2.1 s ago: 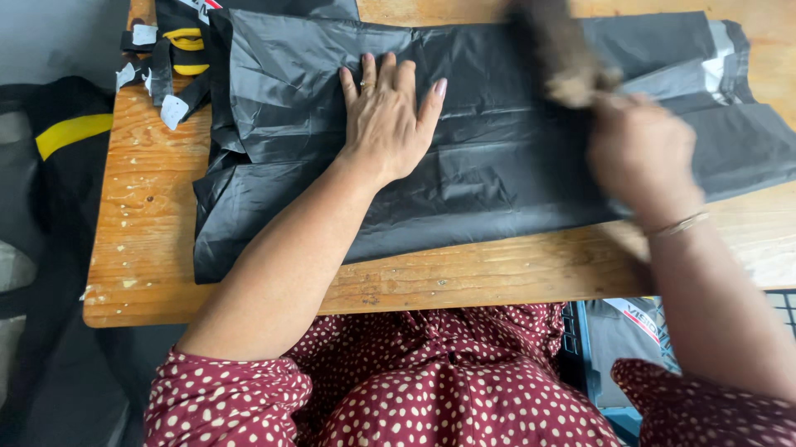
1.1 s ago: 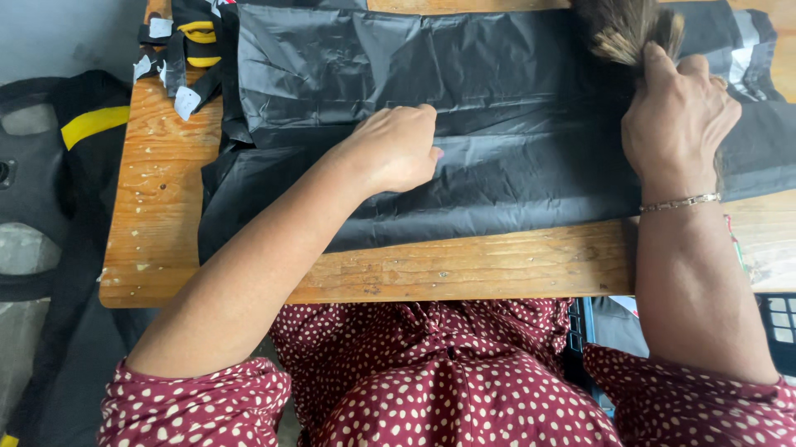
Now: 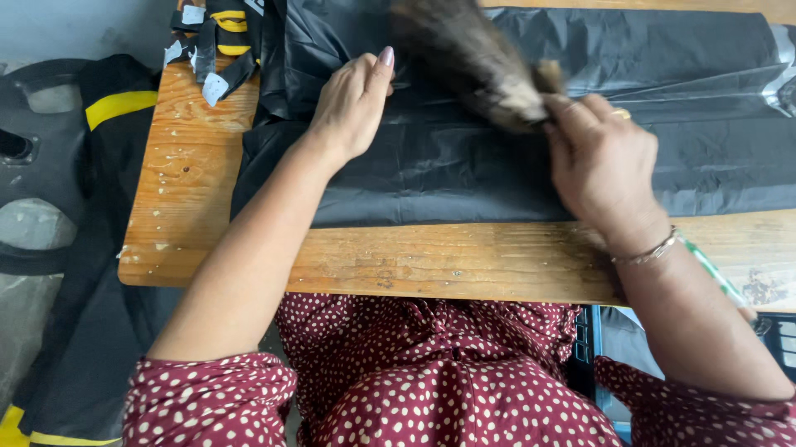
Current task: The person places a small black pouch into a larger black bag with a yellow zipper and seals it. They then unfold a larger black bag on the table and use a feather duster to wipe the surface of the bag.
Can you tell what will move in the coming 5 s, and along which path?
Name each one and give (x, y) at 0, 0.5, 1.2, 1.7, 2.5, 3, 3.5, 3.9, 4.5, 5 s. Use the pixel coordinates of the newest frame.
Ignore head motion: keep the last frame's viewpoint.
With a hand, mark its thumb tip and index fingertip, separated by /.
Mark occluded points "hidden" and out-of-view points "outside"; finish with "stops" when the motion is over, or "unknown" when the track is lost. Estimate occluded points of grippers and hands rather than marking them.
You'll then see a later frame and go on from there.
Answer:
brown feather duster with green handle: (522, 109) (648, 49) (605, 58) (557, 87) (436, 226) (502, 152) (530, 118) (671, 87) (594, 82) (511, 106)
large black plastic bag: (529, 114) (524, 112) (522, 103) (529, 107) (520, 129) stops
left hand: (387, 52)/(390, 87) (415, 144)/(392, 106) (401, 120)/(382, 121) (410, 128)/(404, 118) (316, 15)/(355, 66) (399, 95)/(375, 122) (447, 119)/(428, 69) (462, 121)/(434, 72) (465, 126)/(435, 75) (465, 124)/(429, 92)
right hand: (550, 127)/(545, 100) (669, 97)/(672, 88) (617, 96)/(625, 86) (565, 112)/(585, 100) (478, 257)/(430, 221) (534, 189)/(505, 154) (558, 156)/(536, 113) (686, 132)/(673, 89) (611, 113)/(589, 74) (530, 136)/(502, 102)

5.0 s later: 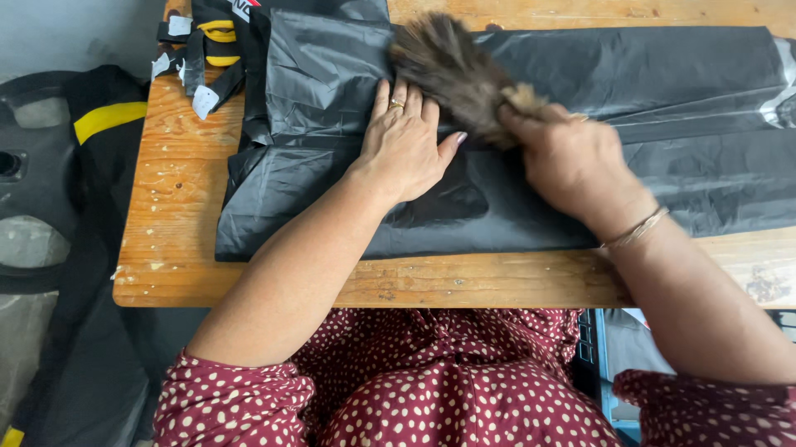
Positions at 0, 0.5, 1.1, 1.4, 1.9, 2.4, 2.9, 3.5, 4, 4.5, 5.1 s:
brown feather duster with green handle: (510, 114) (516, 108) (485, 120) (608, 80) (692, 97) (539, 130) (603, 81) (552, 134) (478, 136) (620, 114) (647, 122)
left hand: (463, 134)/(427, 101) (468, 125)/(433, 87) (463, 137)/(433, 120) (464, 131)/(436, 89) (460, 130)/(432, 93) (458, 129)/(428, 113) (474, 160)/(445, 148) (473, 162)/(443, 154) (463, 159)/(454, 119) (468, 159)/(454, 128) (387, 191)/(348, 152)
right hand: (530, 144)/(500, 110) (545, 129)/(523, 98) (515, 147)/(486, 132) (633, 117)/(603, 76) (711, 142)/(690, 113) (561, 169)/(537, 132) (620, 121)/(616, 74) (594, 191)/(584, 137) (505, 192)/(495, 138) (617, 175)/(620, 130) (640, 188)/(646, 134)

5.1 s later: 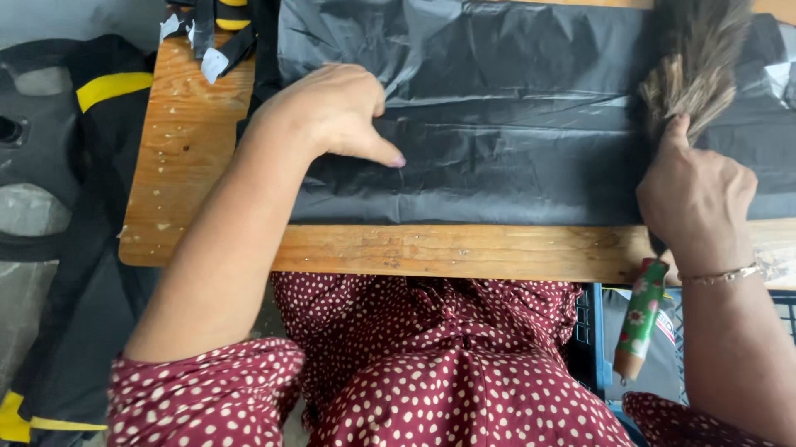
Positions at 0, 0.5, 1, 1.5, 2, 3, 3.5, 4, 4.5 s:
brown feather duster with green handle: (682, 102) (615, 84) (585, 64) (583, 74) (570, 74) (428, 162) (427, 138) (453, 140) (697, 139)
large black plastic bag: (529, 114) (547, 112) (561, 106) (549, 103) (543, 101) (565, 99) stops
left hand: (401, 163)/(363, 120) (400, 138)/(409, 93) (405, 135)/(367, 110) (414, 125)/(404, 109) (470, 157)/(426, 136) (317, 105)/(327, 81) (361, 104)/(342, 75) (423, 95)/(393, 35) (425, 121)/(412, 78)
right hand: (666, 173)/(678, 115) (597, 155)/(638, 130) (579, 108)/(614, 116) (586, 132)/(616, 121) (589, 140)/(608, 120) (489, 213)/(445, 171) (464, 192)/(435, 143) (487, 193)/(462, 151) (692, 192)/(691, 163)

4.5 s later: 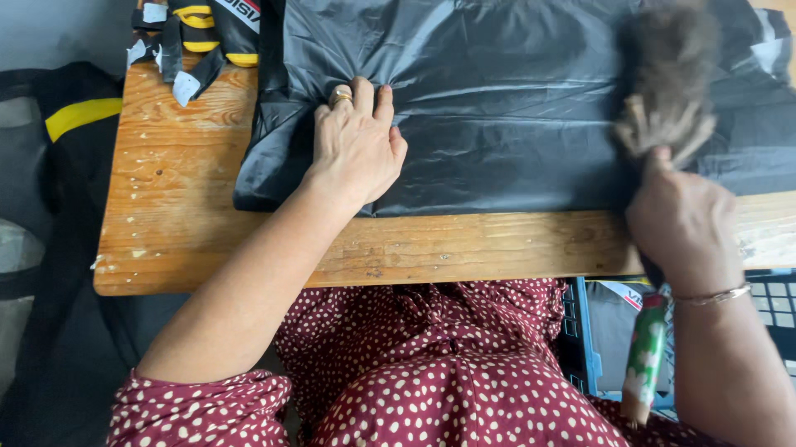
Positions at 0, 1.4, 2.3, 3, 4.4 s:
brown feather duster with green handle: (662, 134) (502, 100) (571, 72) (653, 77) (565, 90)
large black plastic bag: (522, 102) (522, 102) (522, 102) (535, 112) (538, 110)
left hand: (399, 131)/(383, 89) (456, 88)/(423, 49) (461, 93)/(424, 98) (443, 135)/(421, 109) (410, 66)/(400, 20)
right hand: (661, 186)/(659, 158) (519, 153)/(503, 110) (575, 126)/(571, 88) (654, 129)/(655, 103) (582, 149)/(570, 101)

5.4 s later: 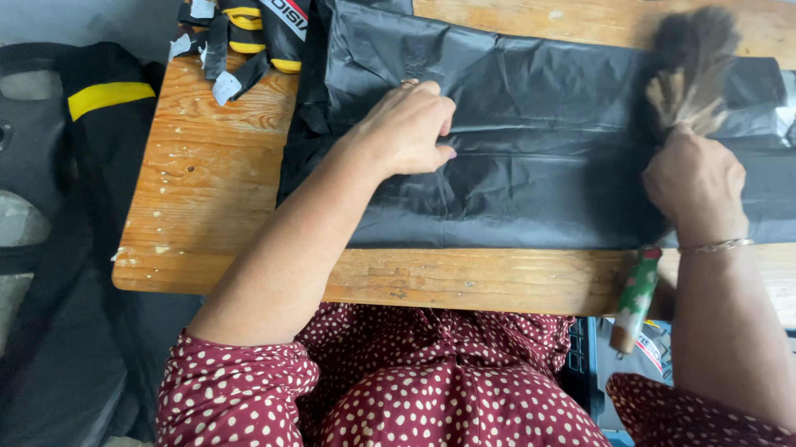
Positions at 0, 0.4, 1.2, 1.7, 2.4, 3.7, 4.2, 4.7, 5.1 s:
brown feather duster with green handle: (684, 112) (532, 126) (569, 110) (555, 144) (517, 178) (471, 200) (514, 180) (582, 132) (589, 136)
large black plastic bag: (553, 143) (553, 143) (555, 133) (566, 131) (564, 134) (550, 136) stops
left hand: (453, 159)/(444, 134) (450, 157)/(420, 144) (414, 146)/(390, 134) (406, 102)/(406, 75) (397, 92)/(385, 81) (473, 264)/(429, 225) (448, 203)/(434, 210) (457, 201)/(439, 148) (456, 200)/(438, 147)
right hand: (673, 164)/(675, 159) (541, 177)/(546, 140) (590, 161)/(596, 118) (617, 162)/(586, 121) (557, 187)/(537, 168) (527, 200)/(497, 183) (571, 205)/(551, 172) (626, 180)/(616, 168) (633, 177)/(615, 141)

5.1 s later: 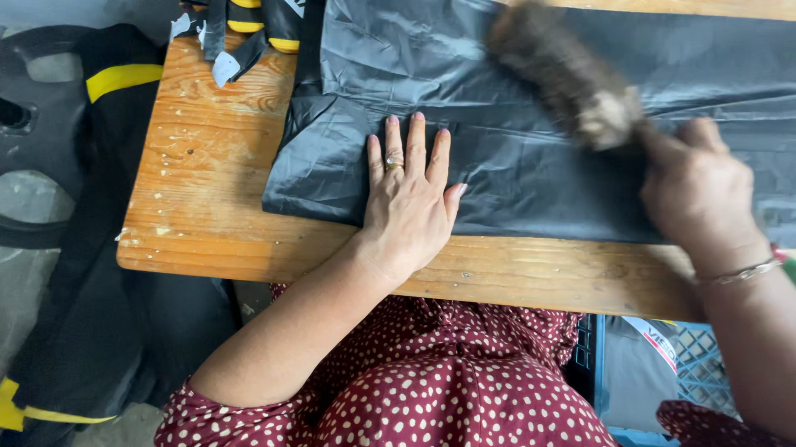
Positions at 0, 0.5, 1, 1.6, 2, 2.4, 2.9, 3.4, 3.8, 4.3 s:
brown feather duster with green handle: (609, 119) (517, 170) (547, 166) (430, 159) (508, 107) (701, 74) (571, 113) (682, 95) (638, 99) (611, 120)
left hand: (461, 187)/(443, 131) (456, 191)/(442, 156) (454, 197)/(447, 170) (460, 186)/(446, 145) (467, 191)/(447, 139) (467, 144)/(466, 118) (489, 135)/(495, 81) (491, 138)/(494, 80) (498, 140)/(497, 81) (508, 109)/(486, 60)
right hand: (656, 164)/(638, 124) (580, 213)/(551, 164) (608, 201)/(585, 168) (502, 162)/(462, 135) (562, 155)/(542, 106) (727, 141)/(726, 115) (612, 165)/(577, 120) (689, 148)/(697, 91) (671, 163)/(648, 110) (663, 171)/(637, 119)

